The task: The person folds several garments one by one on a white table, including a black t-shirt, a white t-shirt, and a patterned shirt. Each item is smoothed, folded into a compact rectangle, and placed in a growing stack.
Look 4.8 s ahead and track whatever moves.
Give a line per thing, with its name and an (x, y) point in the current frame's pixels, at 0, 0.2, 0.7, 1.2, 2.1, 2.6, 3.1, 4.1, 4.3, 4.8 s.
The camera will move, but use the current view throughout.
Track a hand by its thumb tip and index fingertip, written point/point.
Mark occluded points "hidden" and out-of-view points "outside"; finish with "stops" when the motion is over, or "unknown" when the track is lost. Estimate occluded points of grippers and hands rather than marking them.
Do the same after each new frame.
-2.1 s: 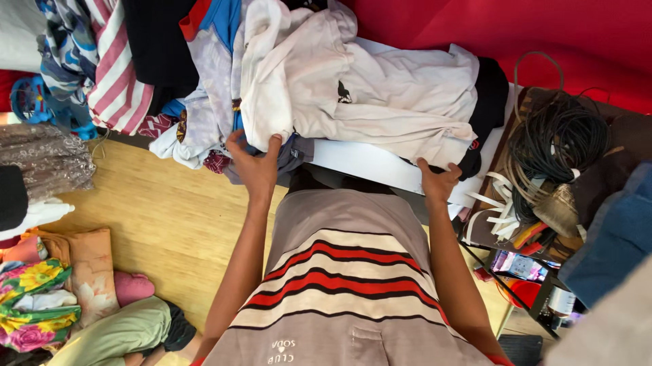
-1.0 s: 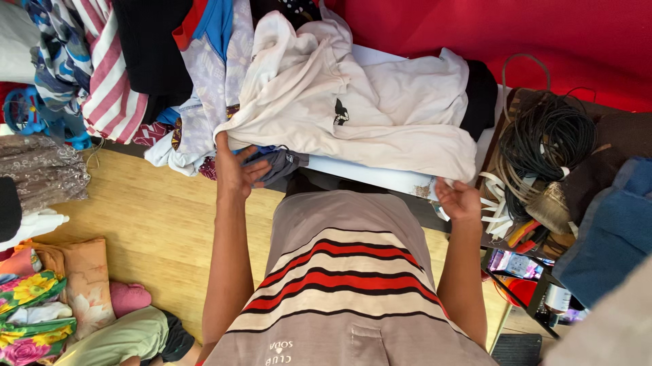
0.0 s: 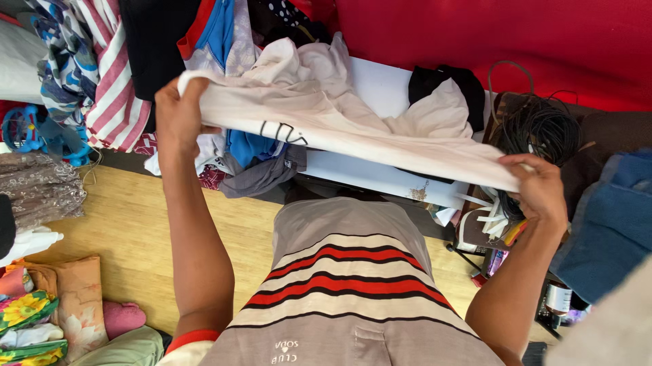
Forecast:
white t-shirt: (336, 122) (330, 123) (352, 91) (368, 35) (369, 133) (386, 128) (380, 121) (392, 122) (390, 124) (384, 115)
left hand: (201, 79)/(211, 83) (186, 69)/(202, 78) (135, 11)/(173, 4) outside (246, 164)/(236, 165) (290, 160)/(254, 146) (292, 120)/(280, 108) (318, 89)/(306, 63) (320, 78)/(304, 63) (307, 76)/(299, 63)
right hand: (506, 168)/(500, 163) (477, 203)/(474, 190) (526, 152)/(534, 143) (601, 123)/(609, 106) (448, 196)/(446, 178) (337, 109)/(337, 117) (325, 90)/(321, 92) (461, 93)/(473, 66) (470, 99)/(476, 86) (492, 108)/(489, 86)

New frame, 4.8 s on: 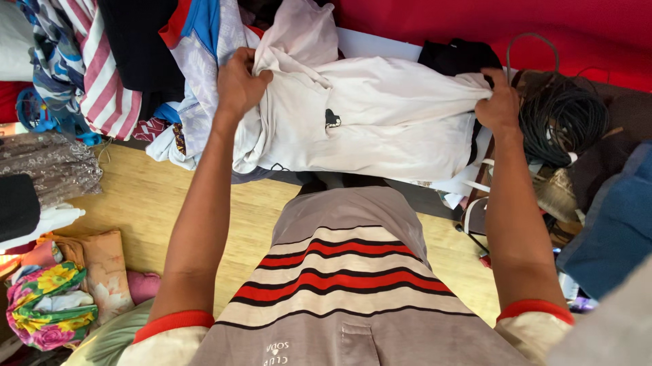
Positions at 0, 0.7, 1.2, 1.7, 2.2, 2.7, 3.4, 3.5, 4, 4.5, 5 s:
white t-shirt: (362, 112) (357, 146) (370, 145) (353, 153) (373, 144) (372, 140) (345, 133) (342, 131) (343, 135) (389, 130) (394, 120)
left hand: (269, 73)/(261, 58) (261, 152)/(273, 157) (259, 160)/(269, 166) (285, 146)/(280, 142) (302, 158)/(292, 142) (298, 122)/(289, 112) (310, 149)/(299, 123) (312, 149)/(299, 124) (382, 155)/(374, 136) (343, 119)/(339, 111) (379, 116)/(388, 111)
right hand: (486, 100)/(484, 75) (443, 173)/(444, 163) (324, 124)/(337, 121) (334, 188)/(336, 174) (374, 175)/(366, 177) (329, 155)/(342, 131) (417, 142)/(455, 133) (416, 142)/(450, 135) (439, 138)/(460, 128) (492, 124)/(512, 117) (449, 115)/(479, 100)

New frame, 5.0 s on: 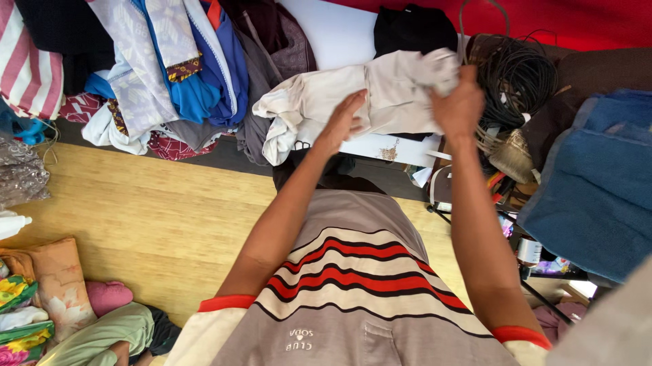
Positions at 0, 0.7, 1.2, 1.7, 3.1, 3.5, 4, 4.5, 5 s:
white t-shirt: (372, 97) (343, 105) (368, 97) (336, 112) (324, 70) (321, 119) (347, 142) (416, 114) (445, 68)
left hand: (357, 92)/(364, 89) (324, 98)/(306, 89) (313, 102)/(304, 90) (310, 113)/(293, 95) (255, 85)/(318, 89) (301, 126)/(326, 116) (325, 150)/(343, 139) (388, 104)/(384, 91) (411, 100)/(417, 72)
right hand: (427, 88)/(455, 72) (382, 105)/(399, 92) (429, 82)/(438, 71) (361, 116)/(382, 98) (349, 123)/(333, 93) (345, 178)/(342, 138) (384, 141)/(384, 123) (449, 112)/(456, 99) (444, 103)/(464, 76)

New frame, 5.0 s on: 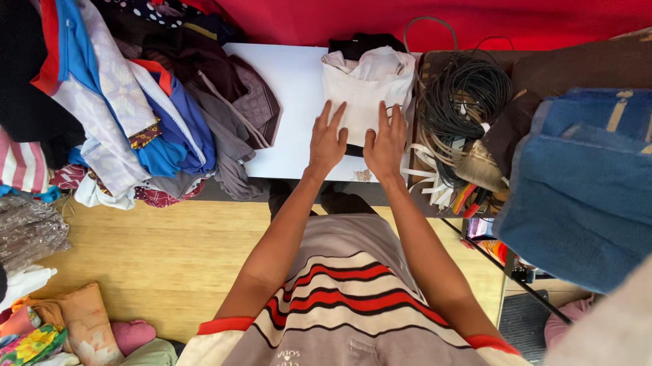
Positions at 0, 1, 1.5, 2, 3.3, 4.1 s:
white t-shirt: (367, 97) (322, 149) stops
purple and blue patterned jersey with red collar: (107, 102) (107, 102) (196, 102) (228, 87) (315, 101) (301, 112)
left hand: (344, 130)/(343, 103) (88, 191)/(83, 182) outside (22, 123)/outside (106, 73)/(109, 75) (127, 136)/(145, 121)
right hand: (372, 130)/(386, 103) (269, 162)/(274, 153) (56, 156)/(62, 109) (158, 121)/(163, 101) (349, 55)/(336, 22) (375, 41)/(371, 27)

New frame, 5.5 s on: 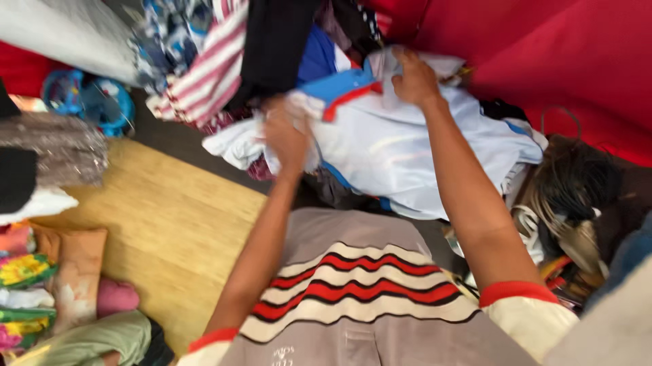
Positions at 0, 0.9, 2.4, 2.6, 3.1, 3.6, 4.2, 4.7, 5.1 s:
purple and blue patterned jersey with red collar: (397, 142) (411, 140) (337, 106) (339, 106) (381, 107) (362, 121) (433, 133) (441, 143) (416, 146)
left hand: (308, 110)/(299, 107) (329, 107)/(320, 94) (380, 124)/(380, 140) (370, 116)/(369, 130) (327, 77)/(337, 66) (449, 228)/(464, 224) (429, 176)/(422, 143) (434, 167)/(431, 156) (394, 99)/(382, 99)
right hand: (398, 69)/(398, 43) (432, 200)/(440, 204) (393, 142)/(387, 141) (408, 142)/(404, 134) (477, 171)/(490, 165) (374, 151)/(368, 141) (437, 127)/(435, 110) (460, 142)/(458, 124) (438, 154)/(431, 139)

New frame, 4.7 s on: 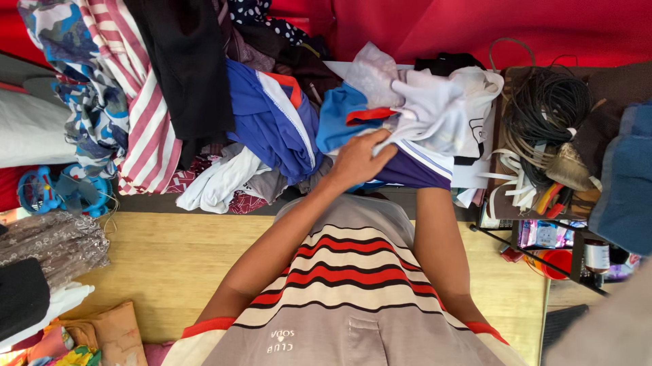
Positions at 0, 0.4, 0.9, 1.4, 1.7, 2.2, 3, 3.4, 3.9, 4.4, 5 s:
purple and blue patterned jersey with red collar: (397, 122) (374, 133) (361, 117) (346, 112) (343, 117) (339, 119) (345, 131) (335, 130) (310, 145) (306, 132) (308, 142)
left hand: (394, 148)/(390, 137) (334, 96)/(326, 98) (283, 93)/(256, 81) (338, 114)/(346, 102) (330, 105)/(342, 91) (260, 93)/(256, 83) (314, 136)/(312, 134) (328, 113)/(341, 119) (279, 131)/(304, 123) (215, 111)/(247, 85) (238, 104)/(246, 102)
right hand: (416, 115)/(410, 98) (399, 133)/(390, 120) (470, 87)/(452, 74) (386, 127)/(400, 77) (360, 156)/(394, 82) (406, 100)/(406, 82) (389, 113)/(389, 101) (347, 35)/(352, 9) (330, 136)/(332, 119) (377, 141)/(365, 128) (371, 143)/(362, 147)

